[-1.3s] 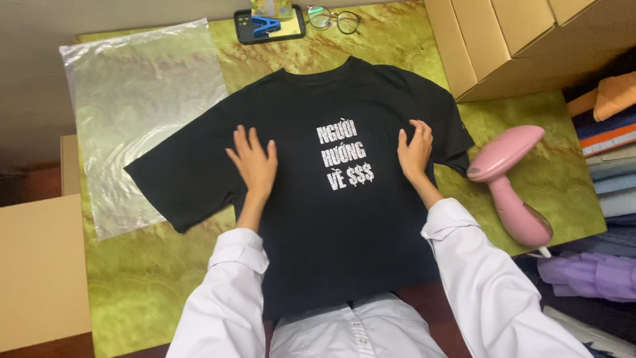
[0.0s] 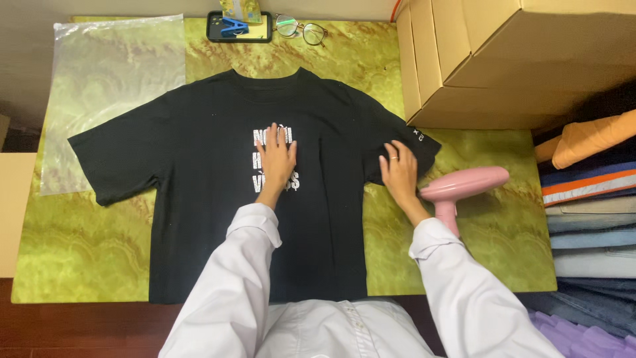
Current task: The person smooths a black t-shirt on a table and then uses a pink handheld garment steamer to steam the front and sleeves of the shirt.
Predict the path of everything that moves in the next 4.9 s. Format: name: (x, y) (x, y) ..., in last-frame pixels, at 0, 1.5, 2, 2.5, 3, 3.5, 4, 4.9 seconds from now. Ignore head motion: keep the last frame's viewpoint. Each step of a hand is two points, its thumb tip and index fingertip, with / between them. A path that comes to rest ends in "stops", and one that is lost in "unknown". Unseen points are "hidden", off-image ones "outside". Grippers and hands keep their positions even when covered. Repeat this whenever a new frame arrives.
black t-shirt with white print: (263, 184) (244, 165) (241, 168) (245, 177) (237, 186) (236, 191) (238, 192) (229, 195)
left hand: (294, 142)/(283, 129) (377, 131)/(381, 115) (369, 129)/(377, 115) (253, 139)/(250, 121) (192, 180)/(186, 164) (147, 197)/(136, 197) (136, 191)/(129, 196) (117, 197)/(109, 202)
right hand: (382, 158)/(387, 145) (380, 137)/(394, 120) (387, 141)/(406, 128) (348, 147)/(356, 130) (318, 180)/(329, 165) (341, 190)/(345, 178) (334, 190)/(354, 171) (347, 183)/(360, 166)

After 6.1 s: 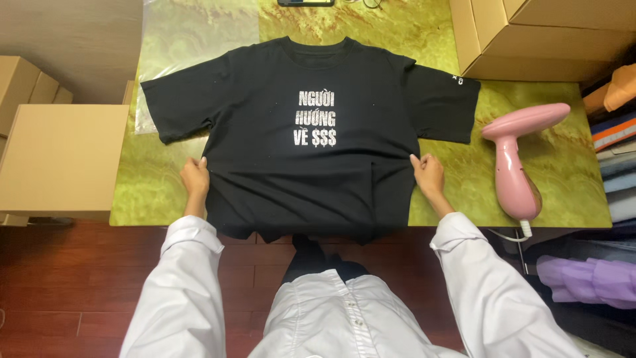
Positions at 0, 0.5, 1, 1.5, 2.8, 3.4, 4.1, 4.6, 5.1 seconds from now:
left hand: (202, 158)/(199, 164) (199, 177)/(195, 182) (207, 212)/(202, 210) (201, 209)/(199, 207) (203, 208)/(198, 207) (197, 215)/(189, 214) (206, 218)/(198, 213) (196, 210)/(191, 205) (184, 207)/(178, 201)
right hand: (411, 157)/(421, 167) (410, 176)/(416, 182) (396, 217)/(404, 214) (411, 212)/(408, 214) (414, 202)/(421, 198) (417, 223)/(421, 225) (412, 222)/(421, 220) (409, 217)/(419, 221) (426, 193)/(433, 199)

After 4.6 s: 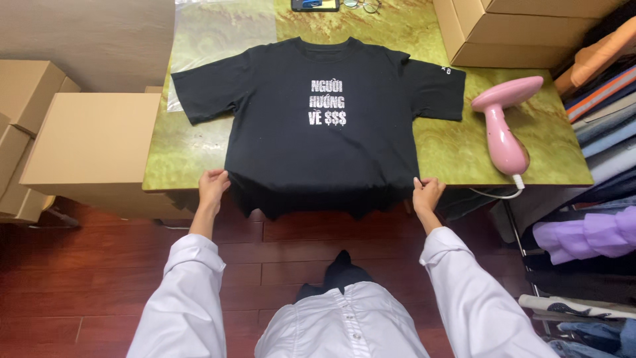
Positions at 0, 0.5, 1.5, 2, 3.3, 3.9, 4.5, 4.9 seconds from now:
left hand: (227, 172)/(221, 170) (217, 169)/(212, 163) (236, 133)/(224, 137) (231, 117)/(226, 118) (331, 57)/(323, 47) (305, 32)/(296, 23) (286, 37)/(278, 29) (273, 40)/(267, 32)
right hand: (415, 179)/(424, 182) (431, 144)/(436, 152) (410, 130)/(417, 139) (408, 104)/(418, 113) (344, 63)/(348, 48) (357, 36)/(364, 26) (358, 42)/(366, 31) (382, 48)/(385, 36)

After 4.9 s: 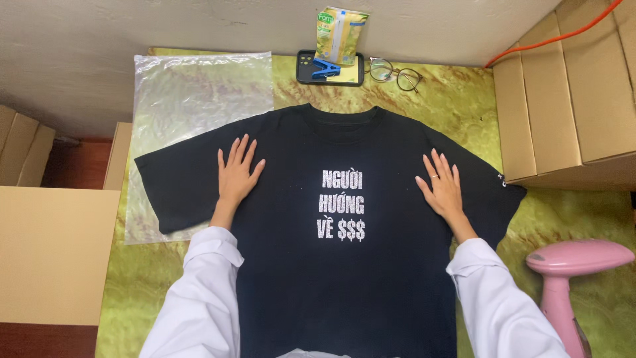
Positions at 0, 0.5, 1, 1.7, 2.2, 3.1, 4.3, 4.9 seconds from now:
left hand: (264, 161)/(256, 142) (311, 197)/(302, 175) (278, 229)/(269, 209) (326, 301)/(317, 277) (252, 315)/(239, 295) (236, 334)/(229, 314) (214, 333)/(203, 332) (210, 355)/(199, 341)
right hand: (417, 178)/(423, 157) (369, 205)/(373, 184) (378, 249)/(380, 229) (327, 305)/(329, 282) (431, 319)/(442, 300) (439, 343)/(458, 341) (439, 355)/(453, 332) (437, 353)/(450, 330)

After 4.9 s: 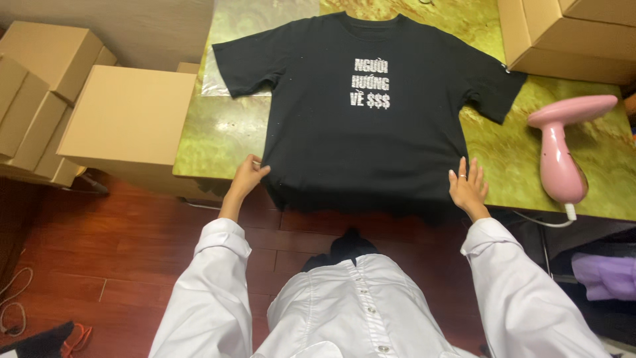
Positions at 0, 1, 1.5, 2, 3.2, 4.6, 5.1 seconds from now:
pink handheld garment steamer: (558, 148) (558, 148) (558, 148) (558, 148) (557, 138) (456, 72) (445, 52)
left hand: (268, 169)/(259, 163) (262, 184)/(257, 180) (258, 178)/(257, 170) (286, 153)/(281, 139) (473, 130)/(465, 112) (374, 79)/(375, 69) (375, 51)/(374, 39)
right hand: (452, 172)/(463, 160) (452, 171)/(463, 159) (452, 171)/(463, 159) (449, 178)/(461, 162) (541, 150)/(570, 136) (431, 50)/(431, 63) (425, 25)/(426, 44)

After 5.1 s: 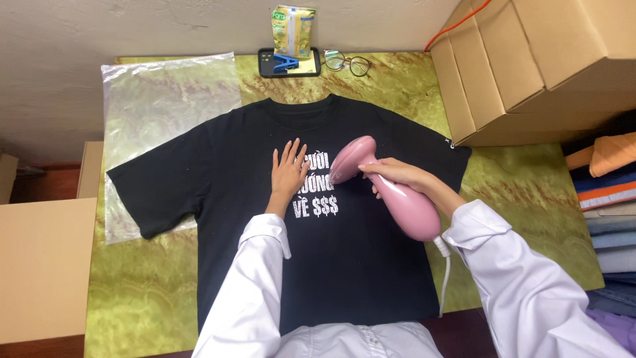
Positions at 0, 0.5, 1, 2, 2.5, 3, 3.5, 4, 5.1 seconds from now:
pink handheld garment steamer: (388, 189) (376, 157) (373, 150) (372, 163) (365, 144) (383, 149) (394, 140) (407, 193) (430, 219)
left hand: (309, 162)/(306, 145) (305, 144)/(303, 127) unknown
right hand: (360, 168)/(365, 174) (352, 136)/(358, 143) (351, 128)/(355, 136) (351, 143)/(353, 150) (345, 123)/(350, 130) (368, 123)/(371, 133) (380, 116)/(379, 124) (390, 178)/(391, 184) (402, 199)/(404, 209)

